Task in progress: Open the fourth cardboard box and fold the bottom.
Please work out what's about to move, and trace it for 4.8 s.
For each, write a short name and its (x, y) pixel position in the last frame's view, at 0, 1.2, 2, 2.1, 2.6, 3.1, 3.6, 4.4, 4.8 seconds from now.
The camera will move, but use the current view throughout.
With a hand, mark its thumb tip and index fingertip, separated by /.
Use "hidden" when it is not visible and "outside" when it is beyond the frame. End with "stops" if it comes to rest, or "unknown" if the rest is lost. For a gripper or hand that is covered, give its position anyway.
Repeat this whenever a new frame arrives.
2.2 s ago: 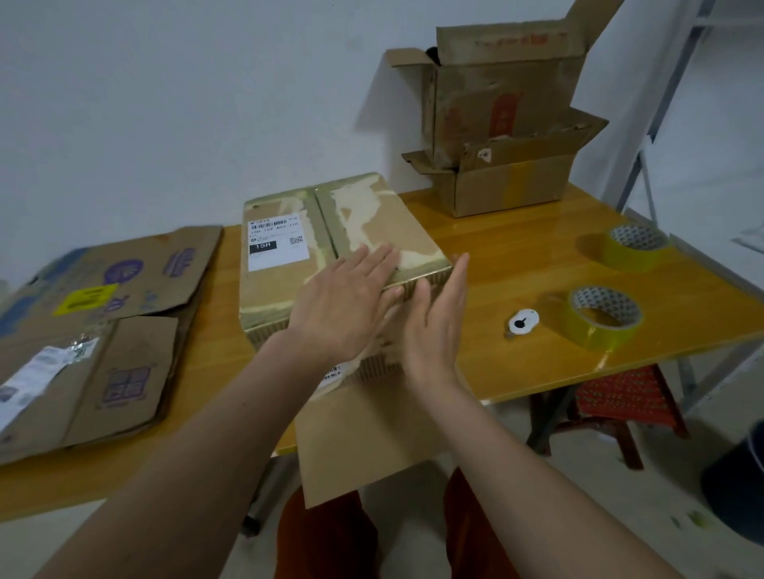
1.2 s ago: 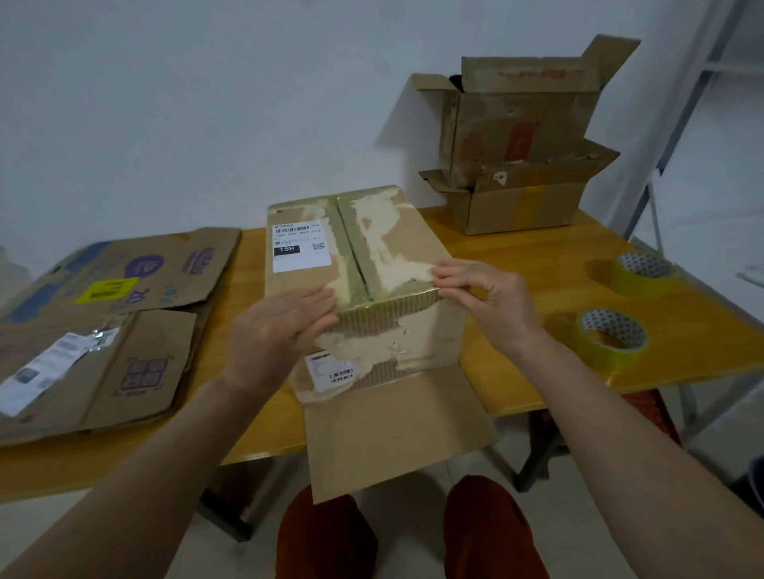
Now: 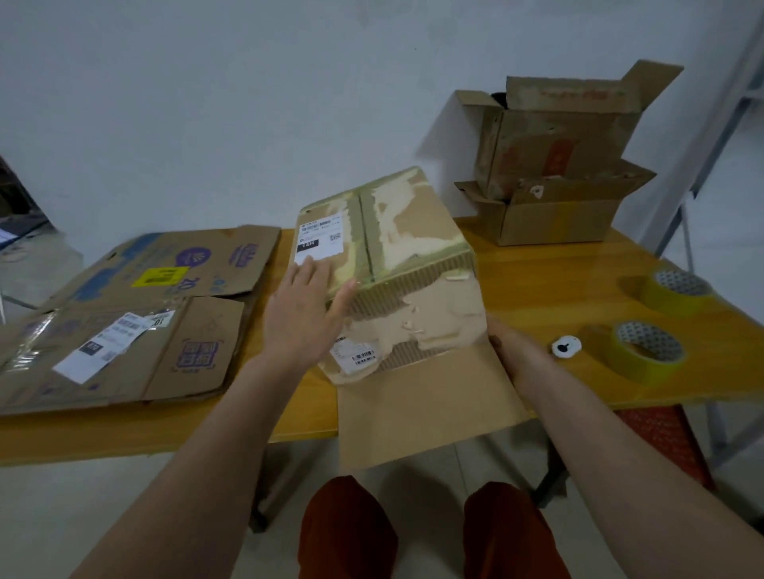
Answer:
small cardboard box with torn patches: (392, 286) (305, 293) (320, 247) (319, 228) (120, 155) (73, 205) hidden hidden hidden
large cardboard box with purple logos: (141, 313) (141, 313) (141, 313) (141, 313) (141, 313) (123, 334) (97, 332) outside outside
left hand: (352, 278)/(331, 260) (314, 326)/(307, 321) (256, 231)/(224, 217) (254, 212)/(221, 190) (91, 194)/(36, 150) (138, 306)/(114, 307) (110, 361)/(116, 375) outside (105, 219)/outside
right hand: (470, 312)/(459, 338) (415, 288)/(392, 262) (437, 238)/(446, 218) (440, 229)/(453, 211) (287, 175)/(294, 163) (226, 235)/(229, 223) (168, 325)/(183, 293) (41, 135)/(40, 130) outside

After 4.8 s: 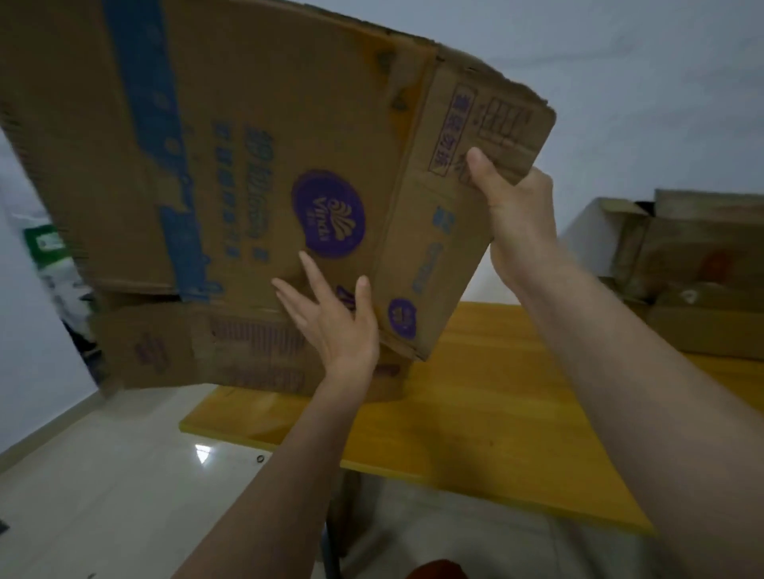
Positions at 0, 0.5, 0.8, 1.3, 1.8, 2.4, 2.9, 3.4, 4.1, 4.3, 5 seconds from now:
large cardboard box with purple logos: (281, 197) (617, 258) (692, 266) (724, 320) outside (728, 310) (549, 308) (634, 307) (628, 349) (664, 284) (627, 283)
left hand: (361, 276)/(301, 252) (699, 354)/(584, 259) outside outside/(763, 259) (731, 284)/(689, 213) (545, 256)/(553, 201) (422, 286)/(420, 231) (464, 317)/(464, 265) (466, 393)/(464, 364) (467, 309)/(450, 279) (427, 200)/(417, 202)
right hand: (467, 154)/(458, 150) outside outside outside outside outside (581, 296)/(587, 293) (754, 345)/outside (726, 472)/(706, 462) outside outside

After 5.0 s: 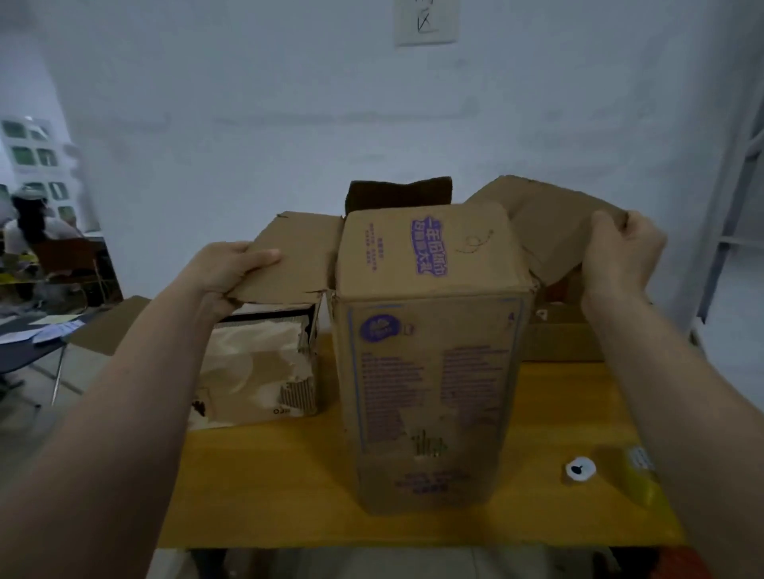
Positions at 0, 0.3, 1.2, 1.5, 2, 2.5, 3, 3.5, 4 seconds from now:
large cardboard box with purple logos: (424, 334) (418, 325) (454, 347) (451, 340) (427, 336) (418, 334) (427, 327) (444, 329) (434, 327)
left hand: (280, 255)/(276, 255) (297, 286)/(292, 276) (380, 340)/(373, 300) (369, 350)/(361, 318) (374, 338)/(367, 305) (415, 341)/(383, 306) (353, 242)/(342, 268) (418, 307)/(405, 298) (401, 314)/(392, 299)
right hand: (598, 224)/(605, 235) (556, 271)/(552, 264) (593, 327)/(582, 318) (519, 308)/(517, 292) (466, 336)/(475, 312) (434, 291)/(436, 243) (435, 306)/(432, 284) (447, 289)/(440, 266) (476, 250)/(476, 266)

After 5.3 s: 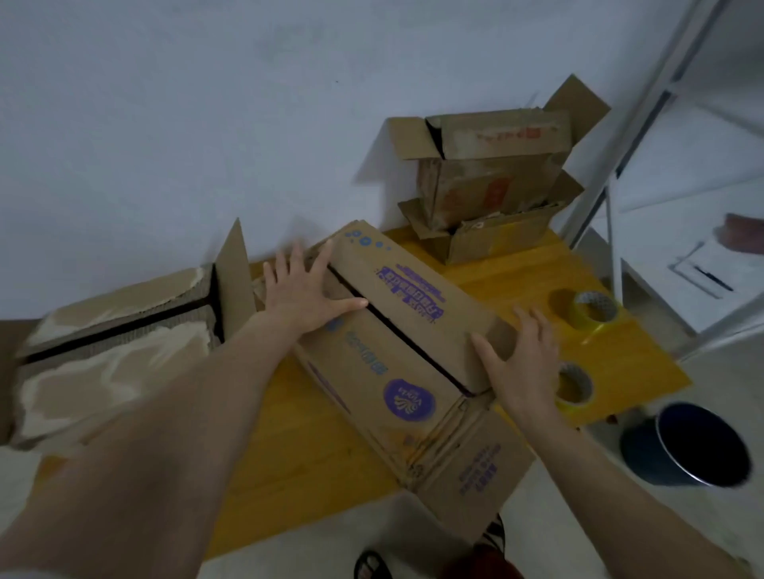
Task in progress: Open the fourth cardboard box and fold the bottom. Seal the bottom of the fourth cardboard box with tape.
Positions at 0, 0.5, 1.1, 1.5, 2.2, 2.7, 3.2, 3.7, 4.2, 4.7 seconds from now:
large cardboard box with purple logos: (394, 352) (416, 355) (406, 361) (413, 363) (404, 348) (422, 337) (440, 336) (438, 336) (430, 331) (403, 332)
yellow tape roll: (571, 387) (571, 387) (571, 387) (571, 387) (571, 387) (600, 345) (596, 353) (619, 207) (435, 186) (367, 226)
left hand: (370, 298)/(325, 236) (378, 312)/(322, 272) (348, 366)/(285, 345) (356, 358)/(294, 311) (493, 358)/(457, 290) (572, 372)/(547, 299) (585, 368)/(542, 311) (574, 329)/(513, 280) (447, 409)/(406, 318) (411, 395)/(363, 306)
right hand: (476, 331)/(517, 305) (518, 316)/(531, 311) (474, 272)/(477, 270) (504, 324)/(516, 317) (527, 306)/(528, 310) (571, 367)/(577, 362) (576, 368)/(564, 368) (561, 226)/(553, 235) (421, 202)/(424, 219) (381, 226)/(381, 238)

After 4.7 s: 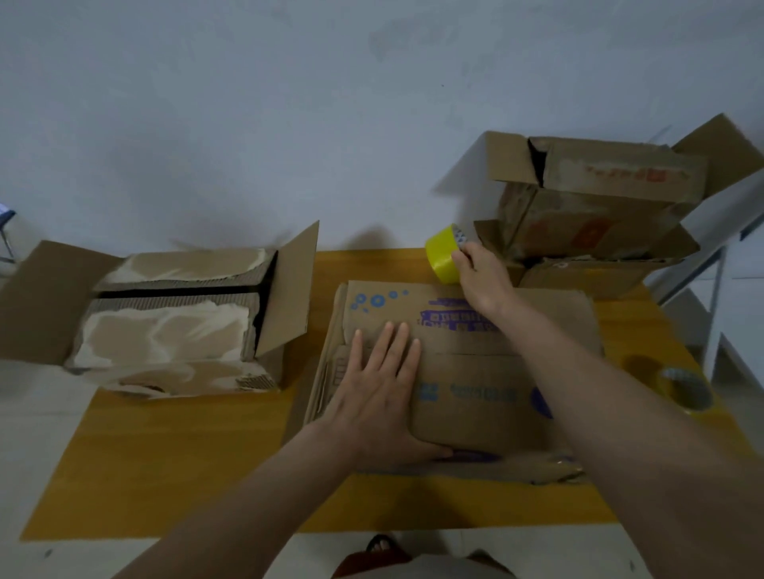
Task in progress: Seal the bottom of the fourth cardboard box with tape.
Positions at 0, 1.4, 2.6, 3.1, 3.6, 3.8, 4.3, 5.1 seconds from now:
yellow tape roll: (449, 254) (419, 293) (383, 278) (390, 285) (389, 290) stops
left hand: (452, 447)/(419, 332) (396, 292)/(391, 259) (406, 306)/(408, 284) (416, 315)/(418, 290) (414, 318)/(415, 296) (414, 321)/(414, 300) (414, 325)/(415, 310) (416, 318)/(419, 307)
right hand: (456, 249)/(452, 261) (453, 260)/(450, 301) (407, 293)/(404, 265) (418, 293)/(419, 285) (422, 297)/(421, 292) (421, 298)/(422, 301) (422, 310)/(424, 313) (425, 297)/(430, 305)

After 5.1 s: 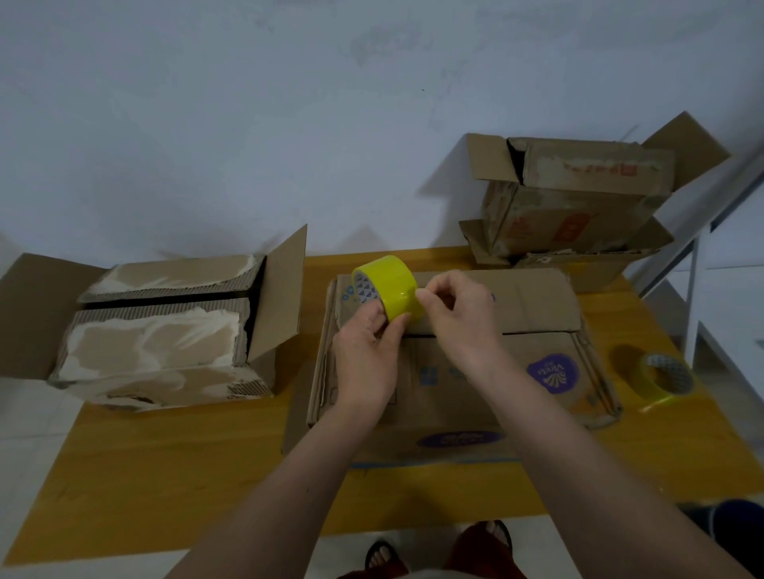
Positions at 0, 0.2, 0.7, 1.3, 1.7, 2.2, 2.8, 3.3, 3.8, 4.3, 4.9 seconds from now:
left hand: (407, 313)/(410, 301) (409, 310)/(410, 296) (412, 317)/(414, 306) (413, 320)/(407, 320) (405, 318)/(400, 316) (404, 317)/(401, 323) (407, 318)/(404, 324) (405, 314)/(402, 313) (409, 321)/(404, 315) (408, 318)/(407, 309) (406, 321)/(404, 316)
right hand: (416, 291)/(421, 298) (415, 296)/(419, 281) (420, 293)/(419, 292) (425, 301)/(420, 308) (411, 302)/(414, 302) (413, 293)/(417, 298) (417, 286)/(415, 282) (410, 287)/(409, 289) (413, 303)/(417, 303) (416, 293)/(415, 286) (406, 291)/(413, 296)

